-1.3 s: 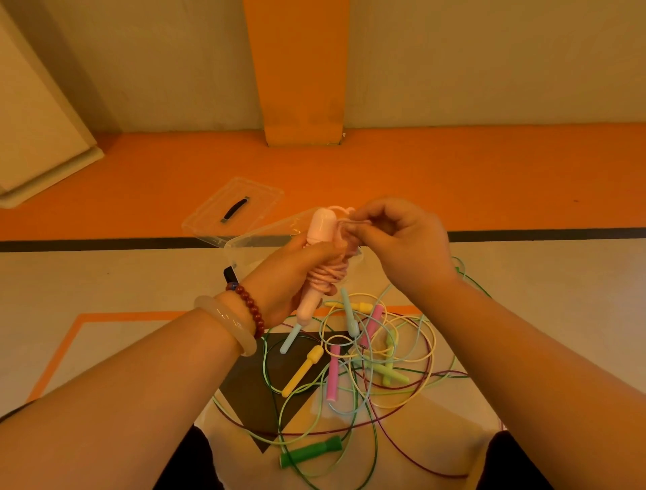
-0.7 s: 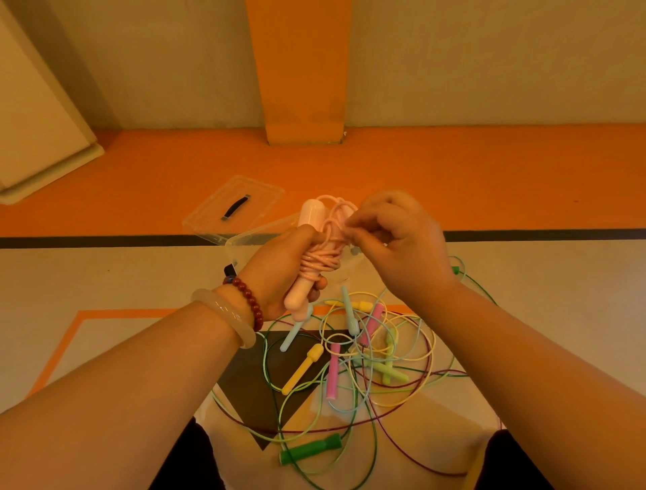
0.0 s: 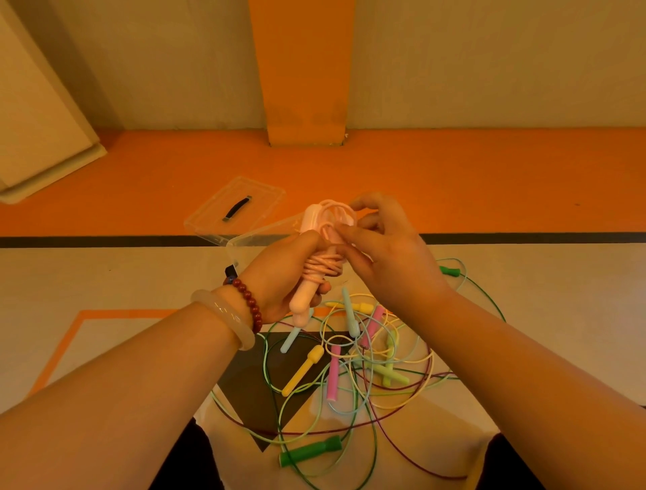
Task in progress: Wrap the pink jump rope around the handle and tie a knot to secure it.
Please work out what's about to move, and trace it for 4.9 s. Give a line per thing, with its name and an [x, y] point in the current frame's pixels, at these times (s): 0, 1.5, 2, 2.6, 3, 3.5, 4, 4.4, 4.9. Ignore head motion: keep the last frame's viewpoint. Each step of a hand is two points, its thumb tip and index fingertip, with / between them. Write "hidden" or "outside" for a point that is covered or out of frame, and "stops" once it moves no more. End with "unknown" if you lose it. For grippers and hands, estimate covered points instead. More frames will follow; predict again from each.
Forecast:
pale pink jump rope: [321, 257] [322, 252] [321, 254] [319, 257] [321, 263] [319, 253] [315, 253] [312, 236] [322, 249]
left hand: [329, 241]/[337, 253] [339, 231]/[343, 248] [339, 224]/[346, 247] [333, 216]/[342, 245] [335, 223]/[345, 254] [330, 216]/[340, 245] [340, 233]/[341, 242] [324, 225]/[317, 224] [335, 219]/[337, 235]
right hand: [340, 243]/[338, 226] [340, 250]/[346, 247] [351, 232]/[353, 227] [338, 235]/[340, 245] [343, 255]/[342, 256] [344, 231]/[345, 218] [349, 222]/[347, 226] [343, 233]/[351, 251] [362, 243]/[351, 245]

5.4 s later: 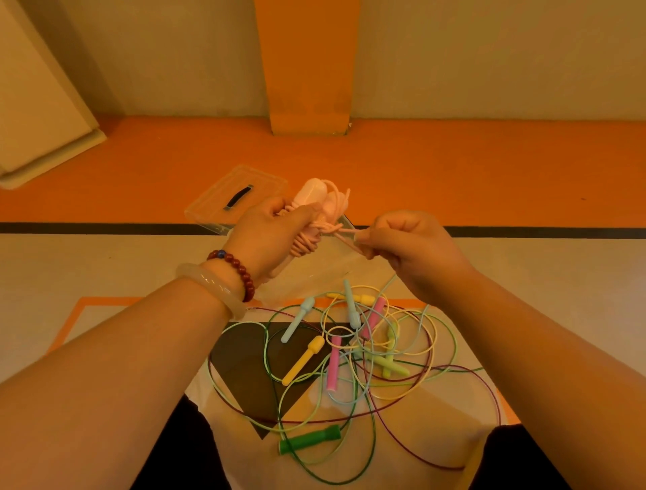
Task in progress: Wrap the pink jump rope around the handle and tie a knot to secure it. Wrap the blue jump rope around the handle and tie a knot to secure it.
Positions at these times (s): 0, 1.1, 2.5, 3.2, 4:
pale pink jump rope: [310, 224] [318, 227] [395, 309] [402, 289] [406, 295]
left hand: [317, 199]/[310, 216] [348, 221]/[333, 202] [353, 293]/[345, 287] [346, 310]/[344, 297] [341, 314]/[339, 298]
right hand: [355, 233]/[367, 257] [365, 206]/[372, 231] [385, 318]/[403, 297] [397, 295]/[418, 274] [350, 334]/[345, 310]

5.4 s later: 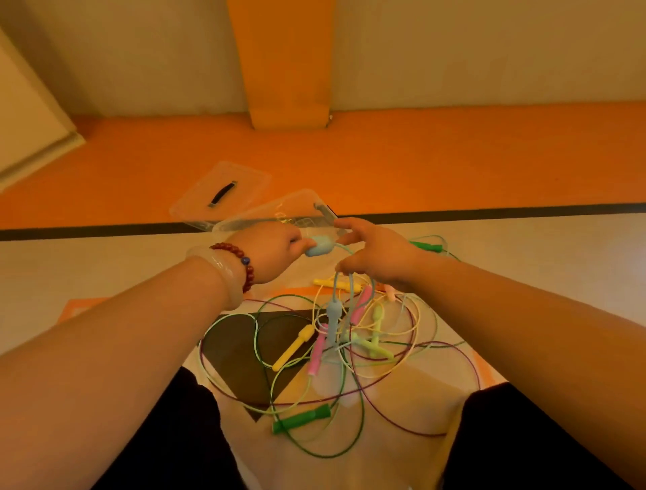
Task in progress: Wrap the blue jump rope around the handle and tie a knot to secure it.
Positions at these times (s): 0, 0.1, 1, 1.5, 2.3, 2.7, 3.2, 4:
light blue jump rope: [326, 268] [324, 258] [338, 249] [284, 263] [320, 261] [328, 259] [323, 245] [287, 207]
left hand: [311, 235]/[293, 255] [299, 223]/[292, 241] [356, 248]/[361, 223] [318, 249]/[319, 262] [342, 244]/[353, 248] [347, 250]/[359, 246] [347, 244]/[355, 252] [304, 196]/[315, 196]
right hand: [334, 267]/[329, 222] [349, 260]/[348, 220] [375, 219]/[349, 196] [398, 201]/[396, 205] [356, 205]/[354, 216] [350, 213]/[348, 196] [360, 215]/[350, 184] [348, 225]/[339, 245]

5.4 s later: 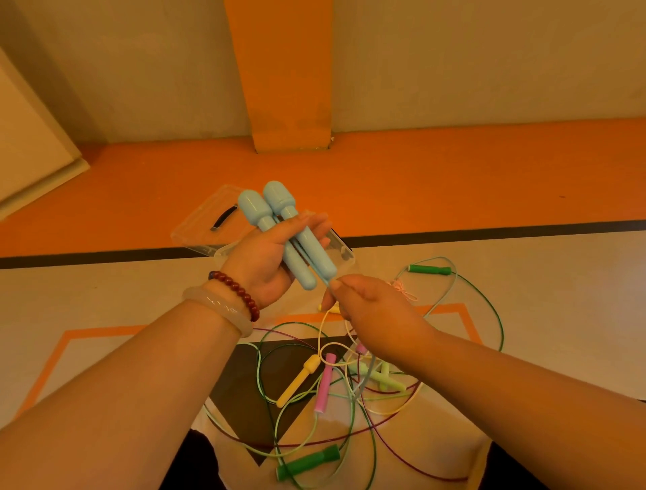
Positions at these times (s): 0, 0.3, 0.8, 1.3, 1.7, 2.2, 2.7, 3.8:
light blue jump rope: [288, 235] [278, 242] [285, 233] [298, 249] [316, 251] [307, 250] [319, 259] [346, 314]
left hand: [306, 212]/[314, 208] [296, 216]/[309, 213] [300, 209]/[314, 207] [320, 230]/[323, 239] [339, 231]/[352, 233] [330, 226]/[348, 231] [340, 238]/[353, 252] [383, 325]/[367, 336]
right hand: [331, 280]/[320, 307] [325, 282]/[312, 306] [334, 273]/[325, 297] [342, 246]/[344, 259] [376, 222]/[377, 250] [363, 222]/[352, 250] [365, 255]/[359, 271] [378, 248]/[409, 281]

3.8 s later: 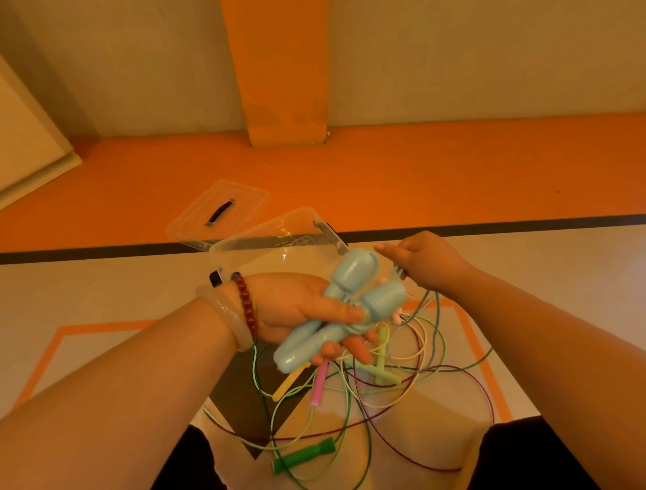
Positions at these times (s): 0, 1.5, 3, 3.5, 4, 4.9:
light blue jump rope: [340, 308] [303, 262] [283, 232] [335, 328] [337, 325] [287, 252]
left hand: [376, 318]/[361, 330] [331, 235]/[345, 272] [308, 220]/[302, 236] [335, 309]/[311, 321] [372, 342]/[355, 351] [308, 265]/[316, 259]
right hand: [373, 242]/[403, 275] [336, 249]/[334, 244] [387, 229]/[391, 263] [387, 233]/[409, 265] [350, 212]/[384, 240] [345, 267]/[354, 254]

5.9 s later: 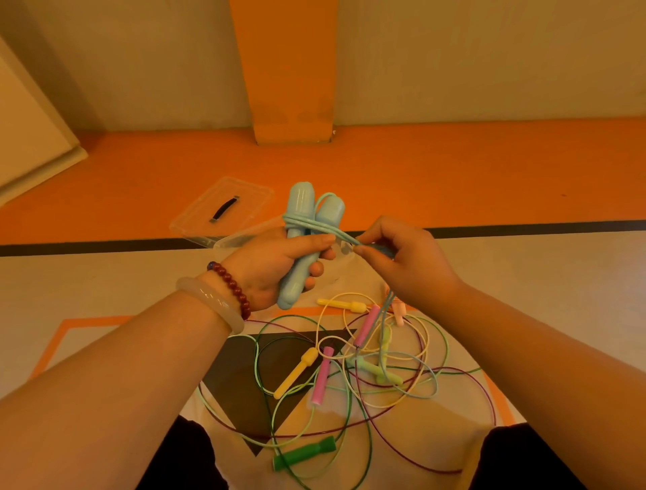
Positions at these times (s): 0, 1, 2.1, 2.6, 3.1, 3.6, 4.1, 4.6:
light blue jump rope: [308, 240] [315, 241] [357, 332] [340, 319] [306, 260] [312, 259] [319, 251] [296, 231]
left hand: [334, 239]/[337, 240] [341, 218]/[343, 236] [388, 340]/[367, 358] [371, 313]/[352, 335] [339, 266]/[339, 268] [315, 213]/[344, 261] [329, 215]/[346, 249] [322, 216]/[319, 220]
right hand: [353, 249]/[358, 247] [366, 227]/[366, 243] [368, 255]/[383, 276] [330, 255]/[346, 264] [342, 260]/[341, 252] [344, 253]/[350, 248] [345, 251]/[347, 248] [362, 254]/[366, 270]

